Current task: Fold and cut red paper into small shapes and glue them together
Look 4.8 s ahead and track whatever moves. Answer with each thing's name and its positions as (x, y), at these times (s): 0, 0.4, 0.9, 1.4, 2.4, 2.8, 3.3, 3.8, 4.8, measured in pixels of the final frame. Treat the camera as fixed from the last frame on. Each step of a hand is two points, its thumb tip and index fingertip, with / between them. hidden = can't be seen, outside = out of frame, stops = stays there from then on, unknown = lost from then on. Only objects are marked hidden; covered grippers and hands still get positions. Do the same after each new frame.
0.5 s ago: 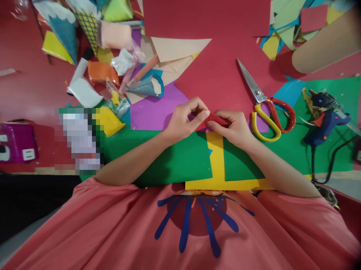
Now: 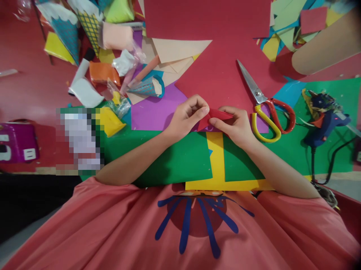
small red paper piece: (214, 116) (215, 115) (217, 117) (218, 109) (213, 110) (213, 109) (211, 107) (211, 113) (217, 113)
left hand: (213, 107)/(204, 113) (215, 115)/(204, 121) (216, 116)/(206, 122) (214, 112)/(212, 115) (208, 110)/(210, 102) (206, 110)/(209, 103) (207, 112)/(210, 104) (207, 110)/(206, 110) (213, 109)/(206, 121)
right hand: (206, 120)/(214, 121) (210, 116)/(209, 115) (216, 120)/(213, 120) (218, 111)/(225, 114) (218, 112)/(218, 104) (211, 119)/(215, 104) (213, 117)/(212, 109) (211, 121)/(215, 113) (212, 113)/(221, 119)

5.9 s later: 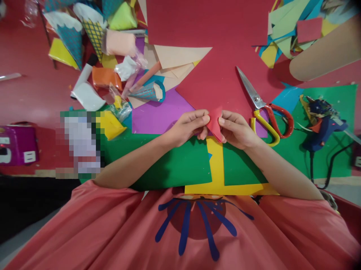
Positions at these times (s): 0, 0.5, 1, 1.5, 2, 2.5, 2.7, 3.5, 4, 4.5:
left hand: (215, 117)/(204, 126) (213, 115)/(208, 121) (214, 119)/(206, 122) (214, 120)/(211, 126) (216, 121)/(208, 126) (214, 120)/(208, 122) (214, 117)/(207, 119) (212, 117)/(207, 120) (209, 112)/(202, 116) (211, 116)/(201, 121)
right hand: (218, 119)/(214, 125) (219, 111)/(219, 120) (217, 111)/(216, 120) (216, 110)/(216, 120) (215, 111)/(216, 121) (219, 115)/(216, 118) (218, 118)/(215, 117) (217, 118)/(216, 119) (218, 114)/(219, 116) (214, 125)/(217, 119)

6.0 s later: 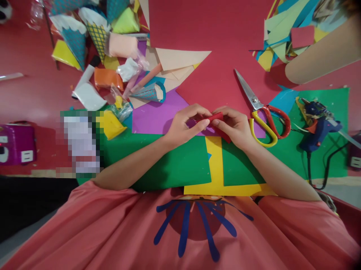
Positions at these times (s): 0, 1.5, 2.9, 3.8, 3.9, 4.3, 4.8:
small red paper piece: (212, 118) (208, 117) (209, 117) (218, 130) (217, 131) (219, 131) (218, 127)
left hand: (210, 120)/(211, 119) (209, 123)/(209, 119) (212, 122)/(207, 115) (218, 129)/(213, 129) (217, 132)/(213, 132) (221, 141)/(217, 144) (221, 132)/(214, 139)
right hand: (212, 120)/(211, 119) (216, 124)/(216, 116) (213, 119)/(214, 116) (221, 118)/(219, 128) (220, 120)/(218, 129) (217, 118)/(219, 130) (219, 114)/(214, 121)

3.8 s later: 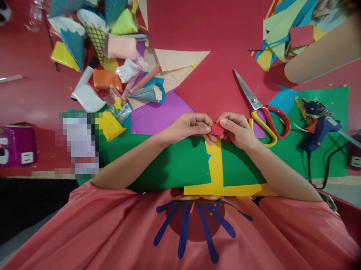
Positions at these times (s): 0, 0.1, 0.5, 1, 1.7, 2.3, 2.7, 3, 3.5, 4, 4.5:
small red paper piece: (217, 130) (216, 132) (218, 132) (217, 127) (221, 112) (221, 113) (218, 116) (211, 122) (205, 121) (204, 123) (204, 124)
orange marker pen: (148, 76) (148, 76) (148, 76) (148, 76) (153, 72) (132, 31) (219, 114) (217, 116) (211, 111) (210, 115) (209, 117)
left hand: (217, 129)/(212, 130) (216, 132)/(212, 133) (219, 142)/(216, 144) (220, 132)/(213, 140) (159, 66)/(161, 65) (148, 54)/(134, 54) (219, 120)/(209, 115) (216, 121)/(210, 112) (212, 116)/(203, 111) (213, 118)/(204, 115) (211, 120)/(205, 119)
right hand: (220, 119)/(218, 129) (219, 121)/(217, 129) (216, 119)/(218, 130) (218, 114)/(213, 122) (221, 112)/(220, 109) (220, 109)/(223, 112) (215, 114)/(220, 118) (209, 120)/(213, 121) (211, 126)/(220, 98) (208, 126)/(210, 126) (209, 125)/(206, 125)

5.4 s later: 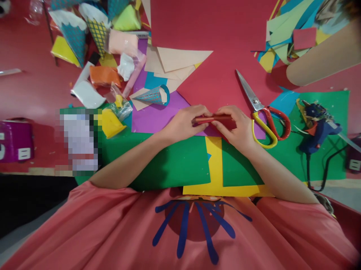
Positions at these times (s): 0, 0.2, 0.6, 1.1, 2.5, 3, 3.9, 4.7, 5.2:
left hand: (208, 124)/(209, 122) (209, 123)/(209, 122) (209, 123)/(210, 121) (209, 122)/(208, 123) (212, 121)/(206, 126) (208, 123)/(208, 122) (209, 124)/(210, 119) (209, 122)/(209, 122) (204, 120)/(207, 114)
right hand: (212, 122)/(212, 117) (211, 123)/(210, 117) (211, 122)/(213, 119) (210, 123)/(211, 117) (214, 123)/(214, 127) (213, 123)/(213, 124) (213, 125)/(211, 126) (213, 125)/(212, 127) (221, 114)/(220, 114)

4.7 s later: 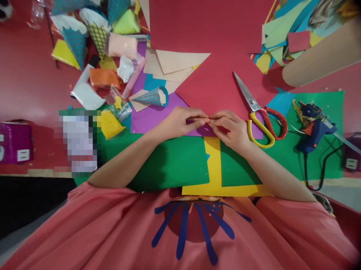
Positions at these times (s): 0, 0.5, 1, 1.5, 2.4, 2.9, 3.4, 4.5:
small red paper piece: (209, 120) (209, 120) (209, 113) (205, 122) (212, 121) (209, 122) (207, 127) (209, 122)
orange marker pen: (212, 119) (213, 116) (227, 91) stops
left hand: (208, 123)/(207, 122) (202, 120)/(205, 115) (201, 112)/(201, 113) (210, 115)/(201, 120) (212, 123)/(207, 126) (213, 115)/(204, 121) (212, 121)/(204, 125) (208, 120)/(208, 123)
right hand: (211, 125)/(211, 128) (219, 115)/(218, 114) (231, 108)/(236, 86) (211, 127)/(210, 126) (215, 118)/(214, 119) (217, 125)/(209, 126) (216, 131)/(207, 131) (208, 124)/(213, 124)

